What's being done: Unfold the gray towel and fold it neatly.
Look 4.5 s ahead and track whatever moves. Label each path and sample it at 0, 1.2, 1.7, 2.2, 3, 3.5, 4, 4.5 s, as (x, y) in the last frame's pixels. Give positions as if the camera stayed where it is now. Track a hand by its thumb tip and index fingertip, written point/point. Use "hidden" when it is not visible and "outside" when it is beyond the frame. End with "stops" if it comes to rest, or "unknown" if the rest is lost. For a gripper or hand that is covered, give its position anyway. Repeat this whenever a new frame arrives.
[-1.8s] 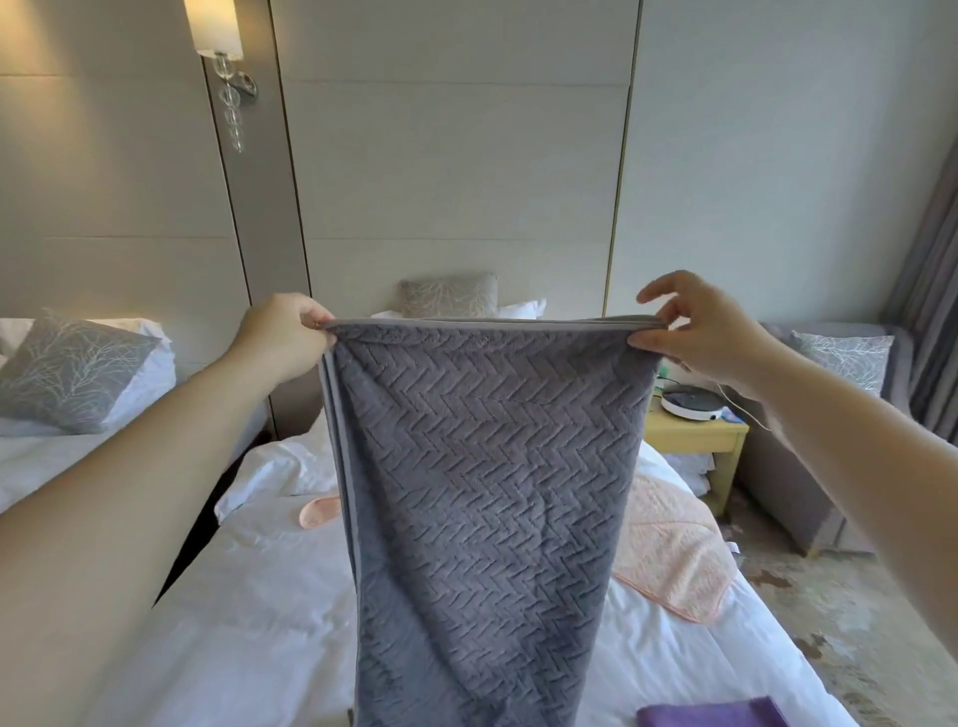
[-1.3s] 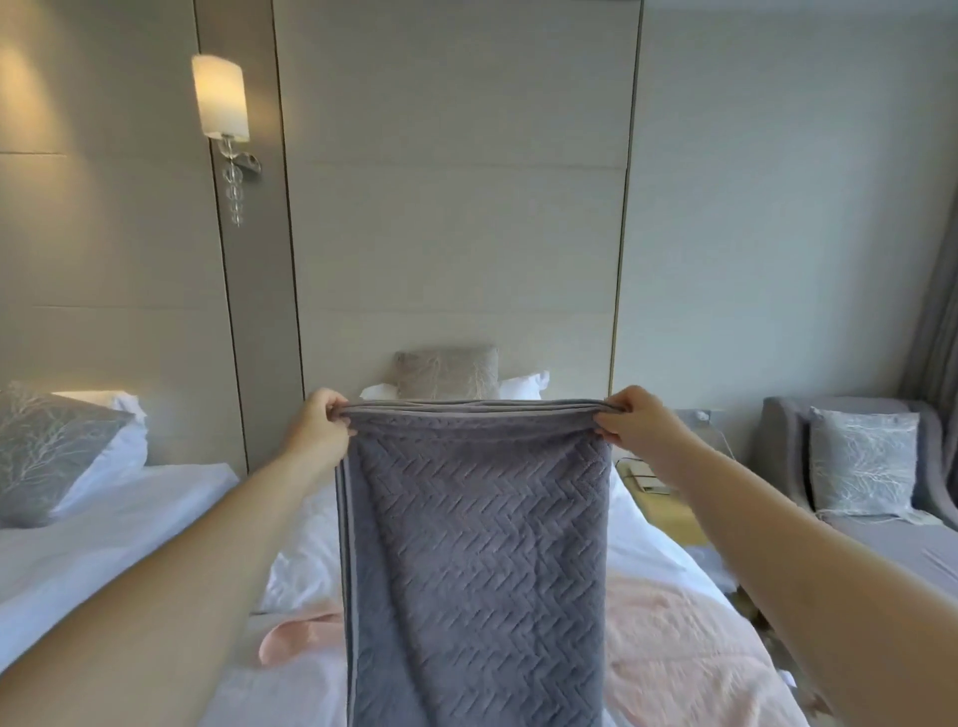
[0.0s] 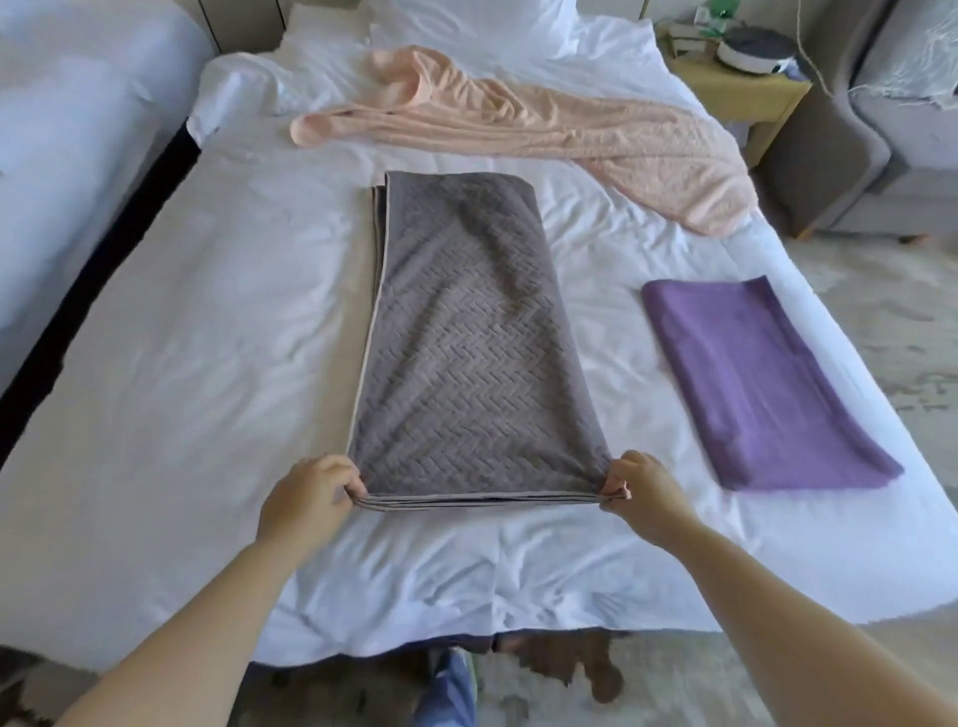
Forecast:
gray towel: (472, 330) (472, 388) (472, 388) (471, 379) (471, 388) (474, 349) (467, 371) (471, 360)
left hand: (344, 504)/(361, 503) (436, 405)/(421, 371) (414, 327)/(404, 313) (393, 214)/(368, 204) (388, 233)/(379, 242) (386, 187)/(385, 192) (390, 209)/(386, 220) (388, 205)/(380, 211)
right hand: (602, 509)/(606, 497) (519, 388)/(540, 354) (515, 314)/(522, 303) (527, 210)/(526, 211) (517, 244)/(520, 251) (546, 188)/(544, 181) (519, 229)/(514, 224) (515, 179)/(518, 194)

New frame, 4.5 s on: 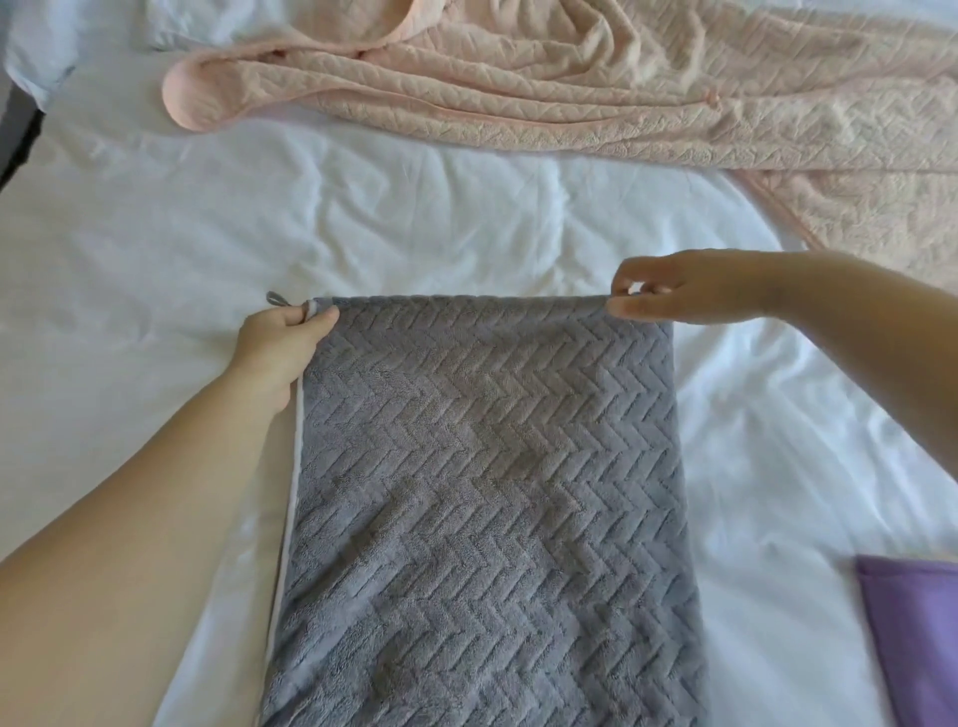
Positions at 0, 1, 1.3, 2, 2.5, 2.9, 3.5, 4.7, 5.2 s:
gray towel: (486, 562) (493, 564) (493, 564) (493, 564) (493, 564) (493, 564) (481, 635) (488, 543) (484, 580)
left hand: (337, 308)/(328, 307) (411, 318)/(400, 273) (437, 380)/(426, 326) (443, 614)/(433, 528) outside outside outside (318, 597)/(291, 538) outside
right hand: (610, 308)/(609, 309) (561, 323)/(574, 272) (543, 379)/(567, 324) (537, 598)/(571, 519) outside outside outside (655, 606)/(714, 546) outside

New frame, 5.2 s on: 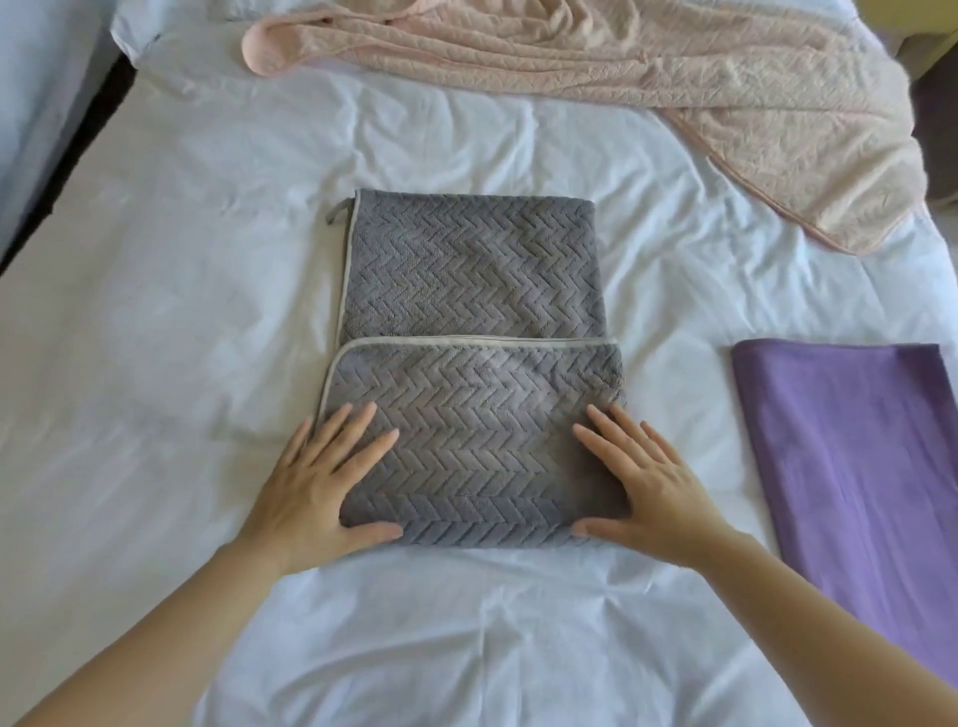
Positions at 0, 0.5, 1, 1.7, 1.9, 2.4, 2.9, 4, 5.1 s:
gray towel: (476, 382) (475, 383) (491, 327) (481, 328) (476, 316) (476, 316) (476, 316) outside (945, 512)
left hand: (397, 520)/(392, 429) (333, 520)/(342, 474) (316, 201)/(350, 243) (362, 305)/(334, 315) (406, 267)/(384, 222) (443, 321)/(423, 278) (432, 314)/(411, 268) (940, 359)/outside (905, 510)/outside
right hand: (573, 521)/(579, 421) (619, 531)/(602, 472) (653, 251)/(632, 273) (594, 301)/(607, 321) (574, 257)/(606, 217) (522, 307)/(550, 263) (542, 297)/(567, 255) outside (914, 546)/outside

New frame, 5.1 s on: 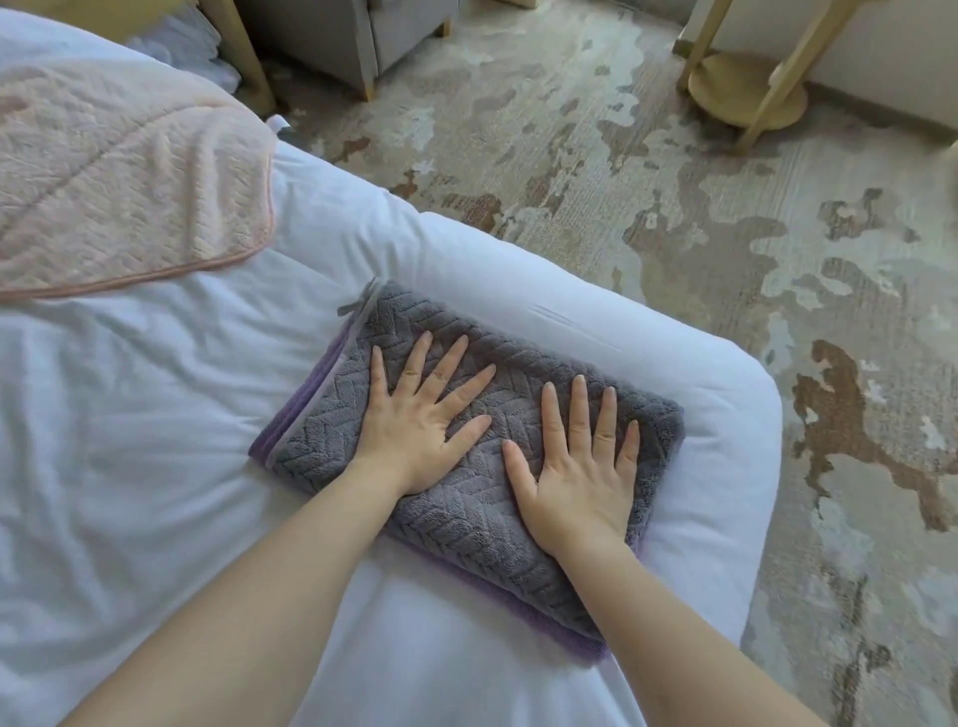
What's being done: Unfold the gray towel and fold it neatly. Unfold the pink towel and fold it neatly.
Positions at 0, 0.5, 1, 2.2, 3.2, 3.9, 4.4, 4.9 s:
pink towel: (105, 187) (105, 187) (105, 187) outside hidden hidden hidden hidden
left hand: (484, 416)/(487, 359) (471, 404)/(471, 345) outside outside unknown
right hand: (511, 441)/(557, 383) (512, 430)/(556, 368) (172, 448)/(169, 421) (10, 453)/(8, 432) unknown

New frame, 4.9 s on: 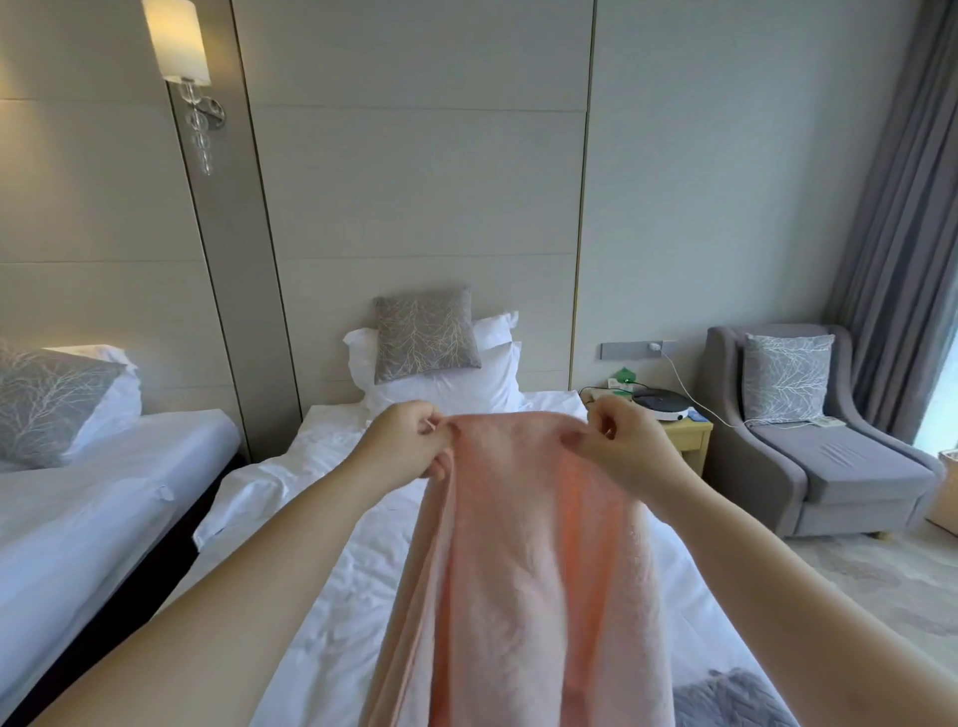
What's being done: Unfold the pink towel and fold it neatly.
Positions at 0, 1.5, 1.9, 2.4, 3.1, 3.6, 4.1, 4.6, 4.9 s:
pink towel: (524, 585) (538, 558) (479, 523) (458, 521) (447, 524) (476, 594) (465, 577) (447, 573) (449, 556)
left hand: (460, 422)/(452, 438) (536, 424)/(518, 410) (475, 348)/(484, 354) (453, 319)/(462, 313) (401, 318)/(406, 313) (498, 440)/(496, 428) (480, 394)/(492, 410) (464, 373)/(482, 387) (402, 380)/(419, 388)
right hand: (565, 437)/(598, 437) (558, 446)/(559, 442) (530, 503)/(532, 498) (533, 444)/(513, 440) (527, 481)/(532, 478) (511, 457)/(512, 461) (513, 528)/(502, 497) (488, 536)/(490, 527) (580, 461)/(579, 459)

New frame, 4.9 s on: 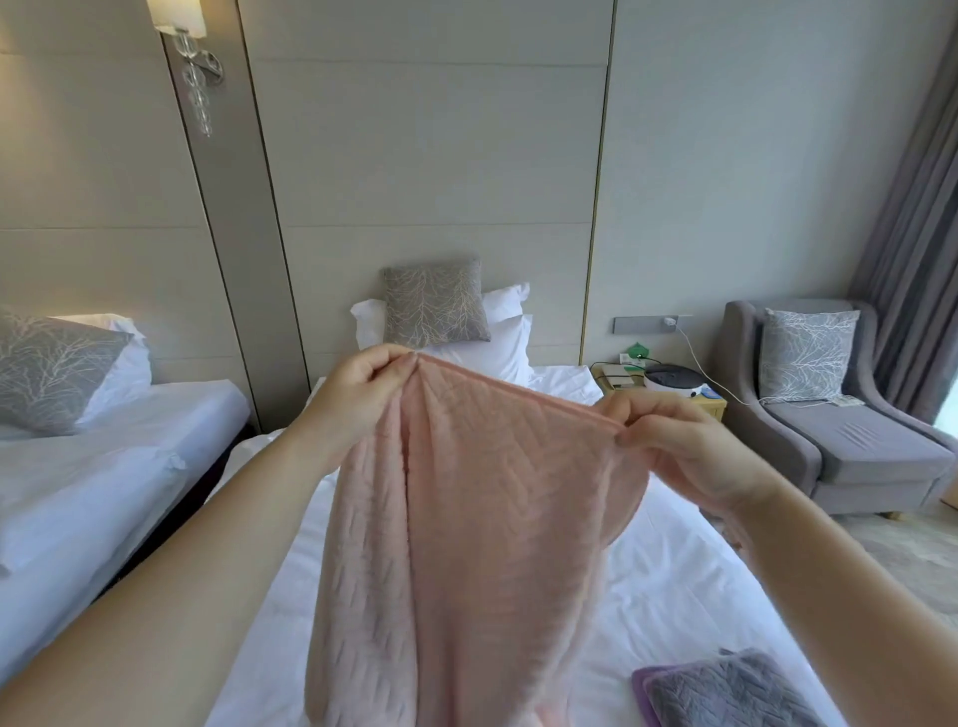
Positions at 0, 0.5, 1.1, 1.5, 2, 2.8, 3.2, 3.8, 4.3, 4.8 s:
pink towel: (464, 547) (508, 600) (474, 582) (449, 569) (458, 566) (431, 546) (462, 597) (450, 555) (457, 540) (508, 608)
left hand: (412, 352)/(430, 362) (533, 441)/(539, 451) (538, 413)/(537, 416) (505, 402)/(500, 404) (462, 385)/(466, 389) (387, 356)/(406, 335) (509, 426)/(496, 424) (449, 328)/(458, 333) (359, 342)/(358, 337) (523, 459)/(516, 477)
right hand: (607, 443)/(607, 442) (531, 444)/(534, 454) (534, 440)/(534, 431) (513, 461)/(514, 463) (529, 453)/(511, 455) (501, 468)/(502, 475) (488, 436)/(478, 438) (490, 533)/(496, 516) (538, 473)/(561, 486) (532, 474)/(539, 462)

